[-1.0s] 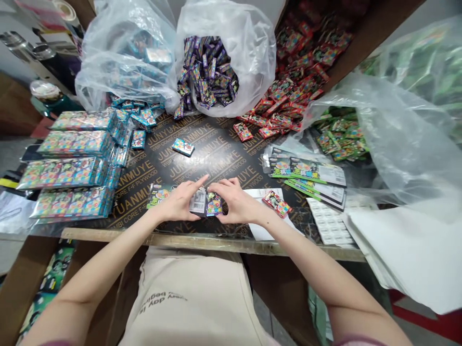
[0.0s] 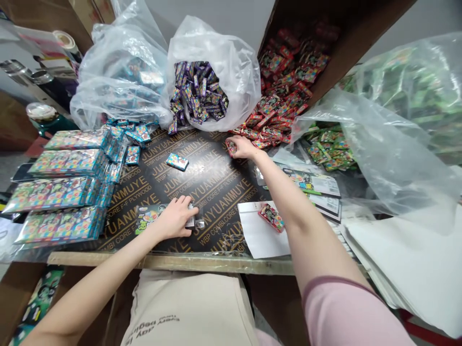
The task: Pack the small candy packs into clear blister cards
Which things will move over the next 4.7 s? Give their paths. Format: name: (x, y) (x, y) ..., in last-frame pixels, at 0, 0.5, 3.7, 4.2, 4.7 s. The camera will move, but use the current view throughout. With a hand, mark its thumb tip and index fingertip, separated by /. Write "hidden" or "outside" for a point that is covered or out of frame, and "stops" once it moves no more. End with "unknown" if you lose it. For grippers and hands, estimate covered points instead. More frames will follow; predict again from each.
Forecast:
clear sleeve with printed card: (167, 218) (162, 214) (181, 217) stops
red candy pack: (232, 146) (203, 201) (215, 220) stops
green candy pack: hidden hidden hidden (316, 148) (220, 214)
left hand: (189, 229)/(195, 214) (183, 223)/(181, 185) unknown
right hand: (229, 159)/(225, 142) (203, 215)/(199, 187) (295, 183)/(294, 178) (315, 153)/(323, 145) (221, 235)/(232, 195)

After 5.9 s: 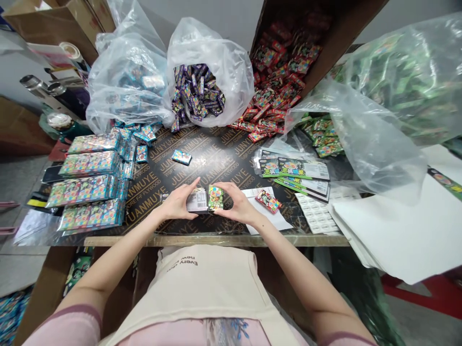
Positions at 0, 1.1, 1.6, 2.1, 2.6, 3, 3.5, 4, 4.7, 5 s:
clear sleeve with printed card: (188, 200) (186, 204) (211, 200) (210, 210) (211, 211) (213, 211) stops
green candy pack: (215, 197) (212, 203) (208, 181) (210, 189) (213, 191) (215, 192) (216, 198) (218, 203) (222, 199) (221, 199)
left hand: (195, 214)/(198, 176) (196, 217)/(198, 176) (207, 193)/(207, 186) (202, 186)/(203, 181) (209, 189)/(208, 187) (210, 190)/(208, 191) (212, 196)/(210, 198) (215, 207)/(216, 206) (212, 203)/(220, 199) (214, 204)/(215, 205)
right hand: (216, 210)/(214, 185) (211, 216)/(205, 191) (218, 177)/(219, 174) (221, 185)/(221, 178) (221, 190)/(220, 187) (221, 190)/(222, 190) (225, 196)/(223, 196) (228, 213)/(221, 205) (252, 192)/(251, 195) (256, 189)/(255, 191)

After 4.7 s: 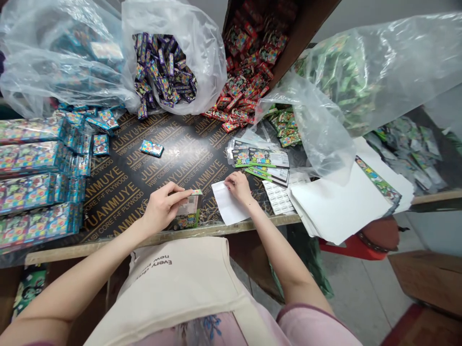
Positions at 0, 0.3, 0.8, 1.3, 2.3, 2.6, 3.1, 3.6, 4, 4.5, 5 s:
clear sleeve with printed card: (187, 209) (187, 209) (183, 211) (183, 211) (161, 199) (158, 197) (174, 208) stops
left hand: (184, 197)/(192, 193) (186, 199)/(187, 199) (182, 196)/(181, 198) (186, 196)/(181, 199) (170, 216)/(183, 198) (174, 198)/(182, 185) (175, 191)/(177, 183) (176, 191)/(178, 191) (176, 193)/(175, 193) (174, 193)/(172, 194) (181, 195)/(175, 187)
right hand: (225, 181)/(225, 184) (229, 178)/(228, 180) (187, 189)/(192, 190) (181, 191)/(189, 187) (218, 175)/(216, 177) (219, 171)/(217, 173) (183, 184)/(187, 171) (185, 186)/(191, 174) (190, 180)/(191, 180) (173, 189)/(179, 190) (174, 184)/(179, 175)

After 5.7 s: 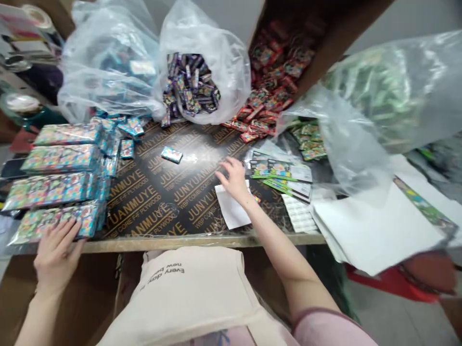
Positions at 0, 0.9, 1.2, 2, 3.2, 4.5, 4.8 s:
clear plastic sleeve: hidden (221, 176) (176, 222) (173, 229) (177, 212) (194, 196) (204, 201)
green and black printed card: hidden hidden hidden (194, 204) (195, 189) (194, 191) (203, 196)
left hand: (89, 235)/(82, 224) (234, 219)/(211, 156) (202, 224)/(212, 183) (192, 223)/(198, 196) (190, 202)/(200, 189) (190, 189)/(189, 182) (198, 210)/(197, 196)
right hand: (220, 172)/(221, 165) (239, 185)/(236, 165) (202, 191)/(200, 174) (191, 211)/(187, 204) (199, 188)/(207, 186) unknown

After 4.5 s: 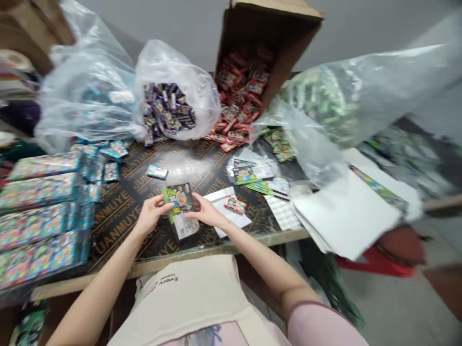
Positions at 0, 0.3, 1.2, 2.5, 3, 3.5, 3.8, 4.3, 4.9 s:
blue candy pack: (157, 172) (157, 172) (157, 172) (159, 172) (162, 200) (187, 206) (181, 213) hidden hidden
clear plastic sleeve: (181, 211) (191, 214) (186, 222) (153, 220) (148, 229) (151, 227) (144, 219) (143, 211) (150, 206)
green and black printed card: (180, 207) (190, 210) (185, 220) (151, 220) (146, 229) (148, 228) (143, 220) (141, 211) (148, 206)
left hand: (177, 205)/(177, 197) (187, 225)/(186, 210) (181, 197)/(180, 194) (127, 210)/(126, 208) (162, 202)/(161, 195) (165, 241)/(177, 214) (168, 227)/(163, 191) (166, 219)/(158, 184) (173, 212)/(165, 183)

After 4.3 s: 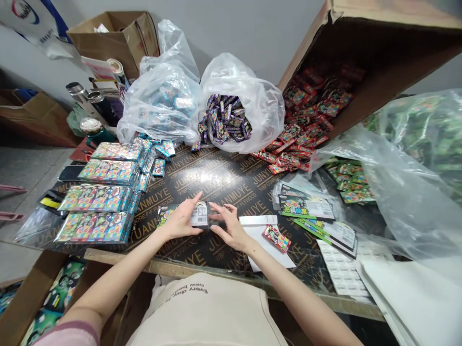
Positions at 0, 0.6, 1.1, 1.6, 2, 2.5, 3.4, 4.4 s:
clear plastic sleeve: (183, 215) (188, 211) (185, 213) (185, 214) (196, 208) (198, 213) (197, 214) (193, 214)
green and black printed card: (182, 215) (186, 211) (184, 213) (183, 214) (195, 208) (197, 213) (196, 214) (192, 214)
purple candy pack: hidden (217, 132) (214, 195) (218, 210) (218, 207) hidden hidden hidden
red candy pack: hidden hidden hidden hidden hidden hidden (246, 194) (224, 218)
bunch of red candy packs: hidden hidden hidden hidden hidden (277, 166) (240, 179) (244, 193)
left hand: (199, 228)/(201, 192) (205, 222)/(204, 191) (215, 195)/(211, 200) (197, 227)/(202, 195) (203, 221)/(203, 187) (204, 225)/(212, 199) (224, 201)/(222, 194) (206, 228)/(209, 194)
right hand: (213, 221)/(213, 200) (215, 139)/(217, 131) (216, 208)/(219, 176) (219, 220)/(218, 200) (217, 222)/(226, 191) (267, 169)/(280, 156) (243, 184)/(239, 189) (222, 229)/(225, 204)

